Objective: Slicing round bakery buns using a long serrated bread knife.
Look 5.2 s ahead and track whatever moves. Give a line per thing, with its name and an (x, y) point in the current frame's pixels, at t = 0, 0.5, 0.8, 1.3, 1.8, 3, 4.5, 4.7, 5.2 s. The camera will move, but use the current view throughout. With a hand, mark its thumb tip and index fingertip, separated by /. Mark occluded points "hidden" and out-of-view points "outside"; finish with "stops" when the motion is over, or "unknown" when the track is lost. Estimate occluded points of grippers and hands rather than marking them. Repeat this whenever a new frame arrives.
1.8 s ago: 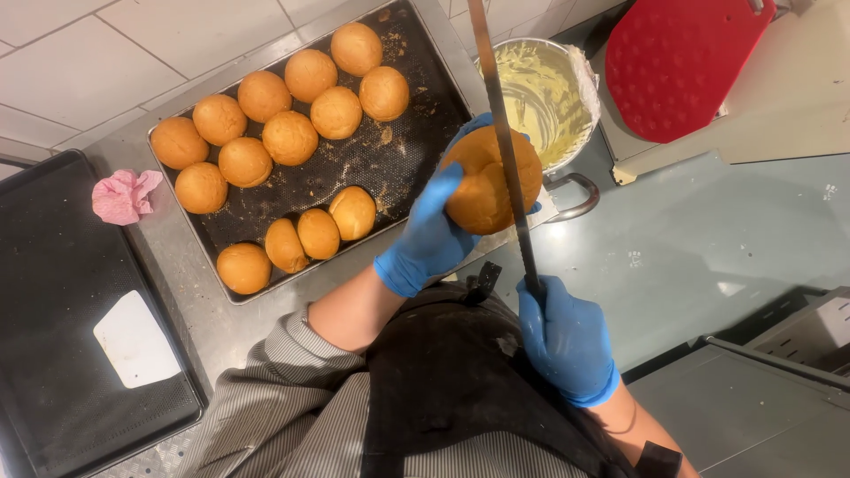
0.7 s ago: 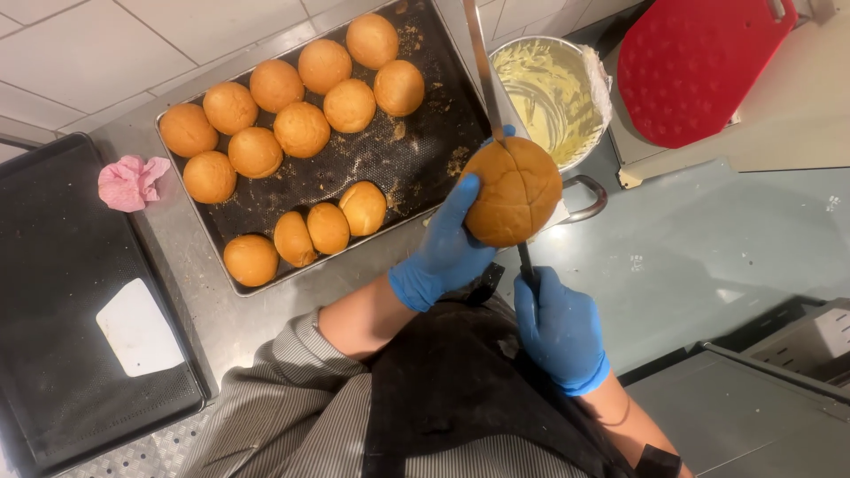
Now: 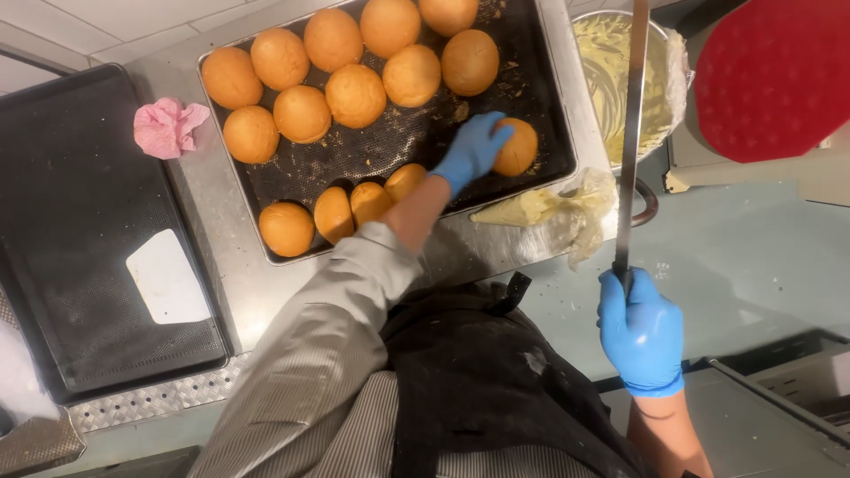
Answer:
long serrated bread knife: (632, 139) (634, 125) (642, 131) (711, 179) (556, 187) (564, 208) (538, 217) (559, 190) (554, 187)
round golden bun: (405, 182) (409, 184) (438, 166) (555, 270) (536, 257) (569, 270) (538, 259) (557, 271) (562, 264)
left hand: (511, 128)/(503, 117) (416, 226)/(414, 160) (451, 196)/(422, 126) (513, 246)/(580, 205) (500, 234)/(551, 171) (533, 251)/(581, 213) (484, 247)/(552, 180) (521, 251)/(568, 215) (514, 243)/(578, 216)
right hand: (607, 279)/(604, 283) (602, 267)/(601, 272) (596, 262)/(595, 264) (613, 268)/(607, 261) (573, 349)/(575, 336) (568, 350)/(574, 344) (565, 362)/(579, 357) (564, 341)/(572, 336) (565, 336)/(570, 331)

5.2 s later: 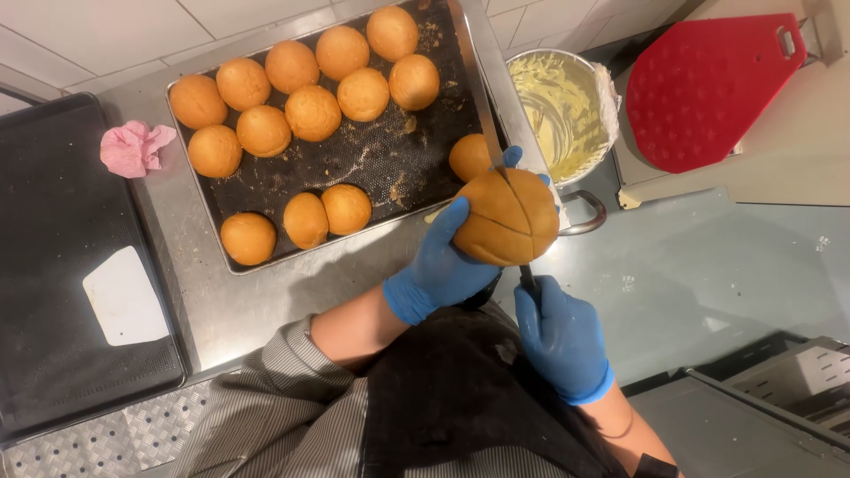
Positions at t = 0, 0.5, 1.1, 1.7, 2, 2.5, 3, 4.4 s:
long serrated bread knife: (497, 159) (535, 153) (500, 153) (501, 167) (474, 179) (514, 141) (546, 132) (485, 147)
round golden bun: (506, 216) (479, 191) (493, 188) (507, 197) (480, 192) (424, 161) stops
round golden bun: (345, 208) (345, 208) (345, 208) (345, 208) (345, 208) (345, 208) (353, 191) (466, 175)
left hand: (462, 199)/(519, 181) (433, 161)/(491, 139) (454, 187)/(492, 153) (463, 190)/(513, 149) (462, 198)/(471, 166) (416, 161)/(412, 151) (361, 233)/(353, 169) (421, 168)/(471, 122)
right hand: (521, 293)/(526, 289) (543, 304)/(541, 293) (524, 294)/(528, 284) (518, 302)/(523, 293) (510, 282)/(517, 279) (533, 251)/(539, 251) (558, 240)/(564, 239) (511, 282)/(514, 275)

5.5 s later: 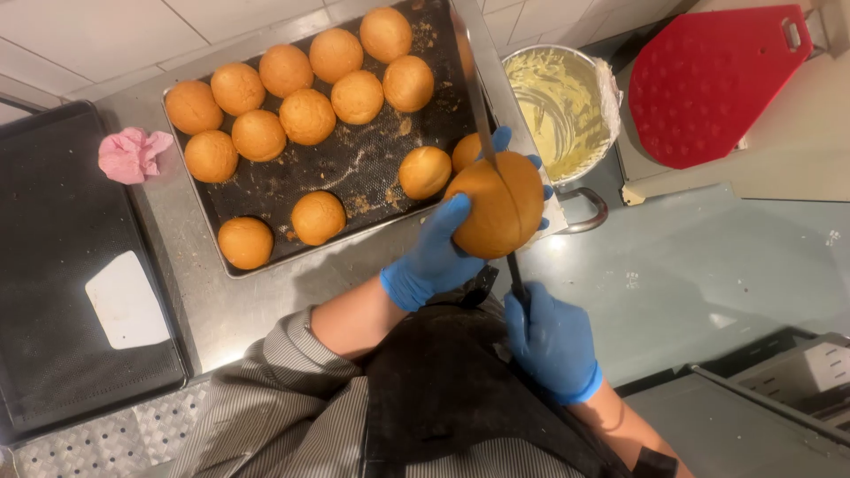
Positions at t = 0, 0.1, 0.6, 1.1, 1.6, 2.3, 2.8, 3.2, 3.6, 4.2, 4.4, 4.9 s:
long serrated bread knife: (490, 159) (490, 153) (512, 160) (487, 162) (481, 174) (469, 167) (455, 198) (507, 156) (496, 158) (475, 158) (478, 170) (439, 176)
round golden bun: (495, 204) (499, 216) (469, 206) (472, 204) (475, 205) (482, 212) (476, 215) (461, 189) (489, 208) (474, 192) (478, 196) (446, 196)
left hand: (458, 201)/(503, 138) (463, 210)/(508, 147) (433, 182)/(491, 155) (433, 188)/(491, 145) (441, 195)/(490, 143) (420, 182)/(494, 144) (425, 163)/(503, 176) (419, 153)/(475, 139) (451, 192)/(500, 164) (433, 175)/(484, 146) (433, 181)/(487, 150) (420, 187)/(430, 166)
right hand: (506, 298)/(514, 293) (509, 293)/(516, 290) (525, 305)/(531, 299) (518, 305)/(523, 298) (514, 307)/(523, 301) (510, 291)/(519, 285) (522, 290)/(535, 282) (528, 295)/(526, 283) (511, 287)/(516, 279) (506, 293)/(514, 289) (502, 301)/(510, 296) (481, 270)/(486, 274)

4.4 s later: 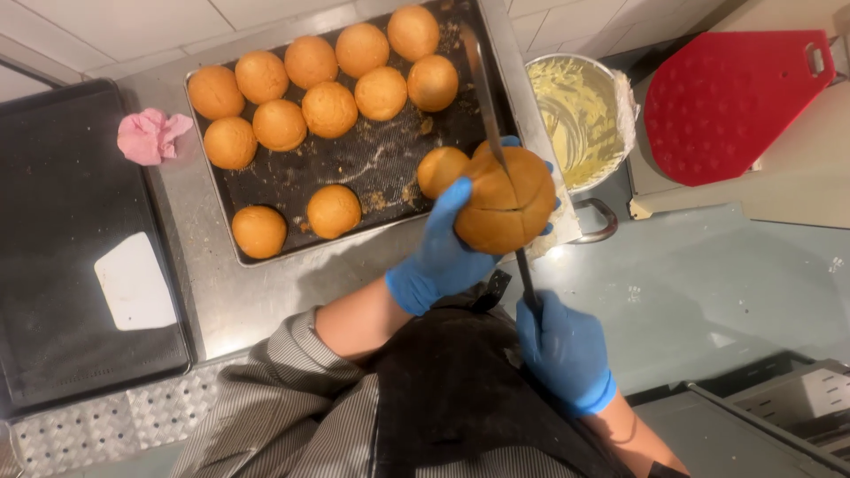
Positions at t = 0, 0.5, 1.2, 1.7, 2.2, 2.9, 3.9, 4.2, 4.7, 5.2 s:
long serrated bread knife: (503, 173) (462, 176) (515, 148) (616, 115) (695, 128) (546, 140) (512, 181) (530, 168) (527, 153) (517, 178)
round golden bun: (505, 199) (468, 197) (400, 174) stops
round golden bun: (333, 211) (333, 211) (333, 211) (492, 207) (546, 205) (527, 208) (525, 217) (507, 206) (526, 218) (527, 213)
left hand: (462, 180)/(517, 153) (443, 186)/(453, 166) (394, 186)/(363, 143) (497, 247)/(491, 162) (522, 211)/(563, 149) (502, 219)/(544, 172) (428, 181)/(538, 162) (459, 174)/(528, 153) (495, 199)/(540, 159) (499, 191)/(546, 155)
right hand: (520, 306)/(527, 302) (500, 274)/(503, 277) (539, 247)/(546, 255) (544, 231)/(553, 212) (600, 245)/(603, 235) (549, 286)/(557, 280) (546, 306)/(554, 299) (551, 319)/(554, 309) (549, 301)/(557, 299) (544, 308)/(555, 307)

